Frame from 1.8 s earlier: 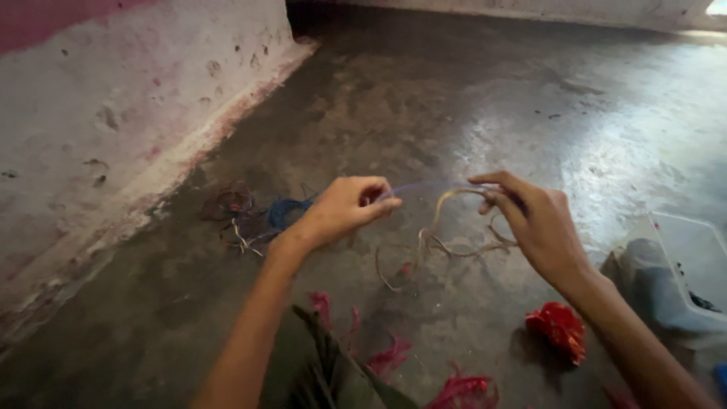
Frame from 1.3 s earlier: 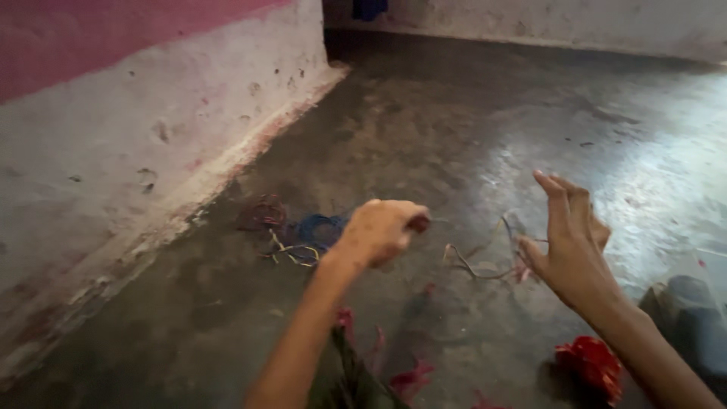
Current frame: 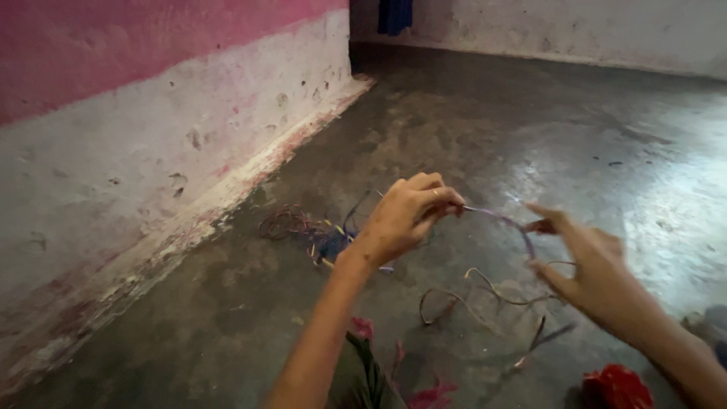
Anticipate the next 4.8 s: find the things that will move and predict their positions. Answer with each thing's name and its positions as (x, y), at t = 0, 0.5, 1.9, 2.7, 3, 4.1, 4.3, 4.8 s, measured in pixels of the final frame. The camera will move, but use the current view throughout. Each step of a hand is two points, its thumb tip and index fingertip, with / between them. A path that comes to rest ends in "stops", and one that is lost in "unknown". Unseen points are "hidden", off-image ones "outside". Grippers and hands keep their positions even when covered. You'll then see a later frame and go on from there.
flat blue-purple cable: (494, 217) (550, 195) (490, 229) (601, 189) (640, 186) (623, 286) (594, 317) (525, 347)
yellow and black twisted wire: (327, 244) (330, 275) (340, 258) (324, 287) (317, 284) (351, 297) (336, 294) (318, 294)
thin dark blue wire: (361, 207) (413, 263) hidden (424, 246) (429, 272) (402, 264) (398, 262) (434, 251)
blue wire bundle: (333, 247) (338, 253) (349, 260) (341, 253) (342, 257) (288, 236) stops
left hand: (454, 211)/(461, 207) (429, 233)/(427, 232) (470, 220)/(471, 217) (423, 245)/(420, 247) (434, 242)/(431, 238) (386, 213)/(386, 207) (408, 241)/(410, 234) (414, 272)/(417, 260)
right hand: (530, 263)/(528, 213) (592, 206)/(577, 213) (485, 247)/(478, 241) (650, 192)/(627, 211) (695, 194)/(671, 210) (675, 241)/(661, 241) (598, 259)/(608, 259) (556, 298)/(550, 283)

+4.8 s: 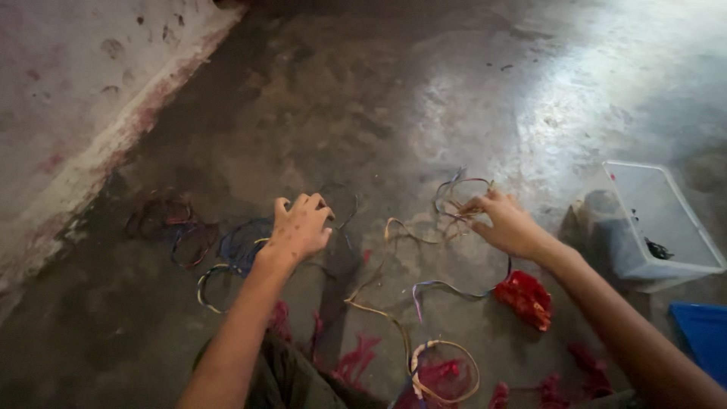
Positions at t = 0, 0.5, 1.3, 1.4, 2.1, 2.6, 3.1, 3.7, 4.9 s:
flat blue-purple cable: (460, 292) (460, 292) (460, 292) (460, 292) (460, 292) (415, 288) (421, 275) (396, 248) (423, 265)
tan cable with coiled ends: (394, 236) (394, 236) (394, 236) (394, 236) (394, 236) (394, 236) (420, 243) (419, 223) (431, 226)
yellow and black twisted wire: (227, 284) (171, 259) stops
thin dark blue wire: (346, 204) (262, 196) stops
left hand: (328, 233)/(329, 219) (313, 272)/(319, 233) (220, 246)/(228, 221) (229, 245)/(235, 221) (365, 332)/(400, 338) (383, 312)/(382, 310) (410, 256)/(413, 251) (388, 238)/(377, 232) (404, 290)/(413, 243)
right hand: (470, 225)/(463, 211) (365, 245)/(355, 214) (241, 222)/(243, 188) (265, 219)/(267, 188) (411, 277)/(398, 270) (463, 301)/(452, 287) (428, 307)/(447, 274) (424, 266)/(426, 259) (511, 290)/(524, 258)

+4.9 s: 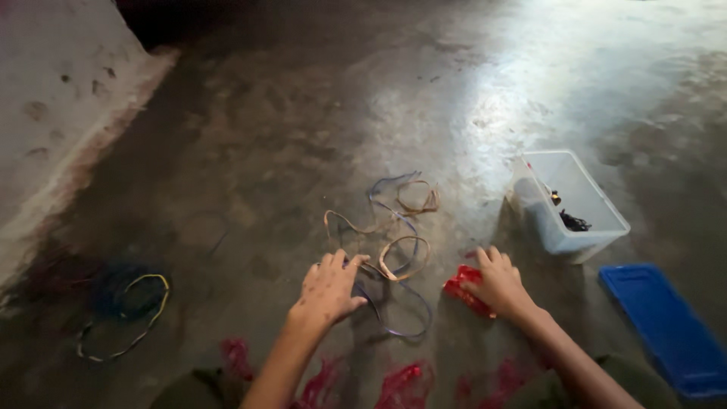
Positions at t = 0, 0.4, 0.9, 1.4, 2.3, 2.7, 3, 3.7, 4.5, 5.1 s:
flat blue-purple cable: (381, 276) (381, 276) (381, 276) (381, 276) (334, 246) (326, 217) (328, 207) (393, 257) (362, 251) (323, 281)
crumpled red cloth: (468, 289) (462, 281) (448, 261) (423, 260) (421, 253) (413, 266) (421, 264) (435, 183) (484, 170) (390, 302)
left hand: (364, 303)/(366, 257) (356, 308)/(357, 263) (300, 295)/(302, 263) (320, 278)/(314, 255) (326, 255)/(331, 243) (305, 239)/(315, 222) (296, 237)/(307, 216) (357, 266)/(355, 263) (326, 263)/(334, 271) (316, 310)/(300, 306)
right hand: (464, 285)/(469, 253) (470, 286)/(462, 274) (452, 237)/(441, 250) (414, 243)/(412, 250) (408, 256)/(413, 245) (406, 285)/(411, 247) (415, 281)/(419, 251) (442, 177)/(430, 192) (468, 178)/(470, 161) (379, 331)/(382, 292)

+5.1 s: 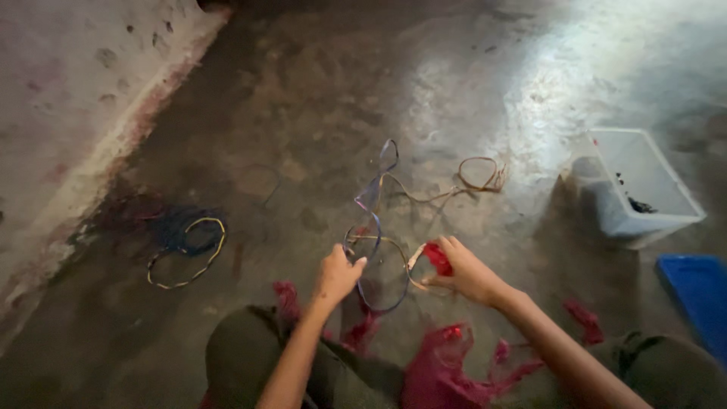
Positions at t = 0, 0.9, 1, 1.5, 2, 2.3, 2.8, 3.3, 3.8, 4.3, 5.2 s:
flat blue-purple cable: (373, 233) (392, 216) (395, 205) (399, 228) (386, 243) (373, 247) (363, 238) (341, 245) (362, 250) (345, 246) (319, 244)
tan cable with coiled ends: (420, 216) (446, 181) (451, 177) (459, 187) stops
crumpled red cloth: (437, 258) (466, 219) (476, 217) (423, 263) (435, 279) (450, 290) (423, 280) (483, 280) (435, 289) (505, 281) (503, 269)
left hand: (363, 260)/(347, 256) (403, 240)/(395, 248) (391, 232)/(392, 243) (408, 239)/(411, 232) (405, 243)/(405, 242) (397, 247)/(400, 246) (393, 252)/(392, 242) (353, 252)/(360, 245) (382, 257)/(389, 254) (370, 253)/(371, 250) (337, 252)/(339, 245)
right hand: (426, 282)/(430, 248) (463, 224)/(471, 215) (470, 221)/(479, 211) (410, 268)/(418, 244) (443, 294)/(439, 282) (447, 295)/(441, 287) (422, 284)/(422, 285) (480, 277)/(470, 285) (429, 302)/(433, 283) (495, 285)/(488, 284) (498, 281)/(491, 274)

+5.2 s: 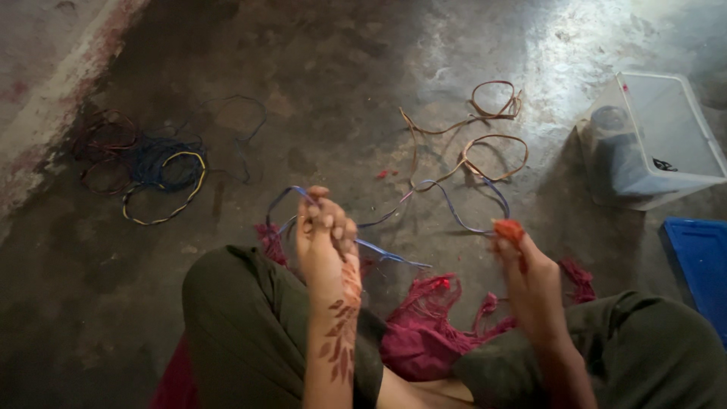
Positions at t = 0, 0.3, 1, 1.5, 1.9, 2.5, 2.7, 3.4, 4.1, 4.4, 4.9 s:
flat blue-purple cable: (301, 191) (354, 186) (361, 182) (396, 183) (399, 183) (394, 185) (400, 187) (383, 200) (374, 200) (384, 178) (375, 192)
crumpled red cloth: (509, 234) (418, 235) (448, 219) (456, 232) (463, 211) (448, 214) (440, 222) (441, 200) (432, 206) (449, 182) (439, 196)
left hand: (321, 201)/(324, 194) (375, 204)/(390, 195) (390, 205)/(403, 183) (416, 214)/(437, 207) (441, 231)/(438, 231) (418, 217)/(417, 225) (417, 212)/(415, 219) (432, 222)/(431, 224) (423, 218)/(414, 200) (428, 223)/(418, 207) (425, 228)/(411, 218)
right hand: (501, 246)/(494, 238) (423, 245)/(426, 232) (440, 229)/(432, 224) (436, 233)/(432, 230) (456, 208)/(442, 213) (459, 215)/(452, 203) (434, 229)/(417, 227) (445, 188)/(436, 182) (420, 197)/(412, 187) (456, 164)/(449, 162) (443, 184)/(423, 179)

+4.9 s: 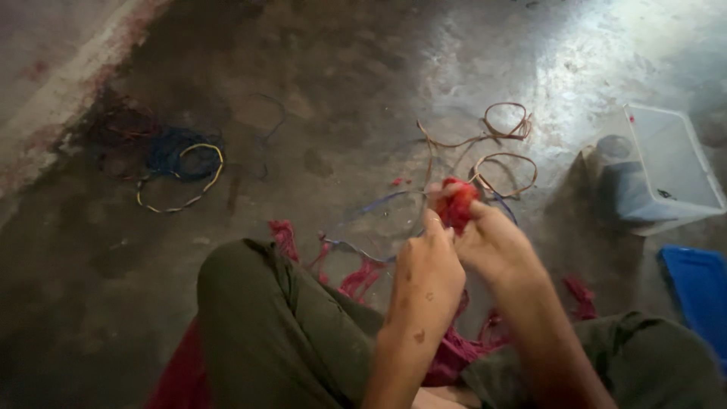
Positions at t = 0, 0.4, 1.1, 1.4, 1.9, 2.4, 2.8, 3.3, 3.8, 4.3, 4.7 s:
flat blue-purple cable: (398, 195) (389, 195) (403, 186) (412, 195) (412, 184) (433, 181) (431, 151) (468, 231) (486, 275) (498, 269) (479, 178)
crumpled red cloth: (457, 204) (442, 210) (454, 217) (481, 213) (459, 222) (508, 196) (484, 181) (516, 169) (471, 208) (498, 209) (538, 191)
left hand: (447, 233)/(433, 223) (439, 230)/(419, 213) (442, 232)/(430, 213) (467, 241)/(454, 231) (445, 231)/(437, 218) (455, 256)/(447, 240) (464, 206)/(457, 180) (464, 194)/(447, 197) (428, 197)/(423, 193) (457, 197)/(463, 186) (368, 178)/(370, 183)
right hand: (461, 193)/(443, 187) (443, 216)/(422, 215) (458, 219)/(445, 216) (481, 208)/(471, 194) (456, 220)/(438, 209) (512, 186)/(506, 180) (492, 171)/(475, 165) (510, 206)/(507, 154) (470, 218)/(460, 173) (507, 214)/(507, 189) (549, 193)/(545, 176)

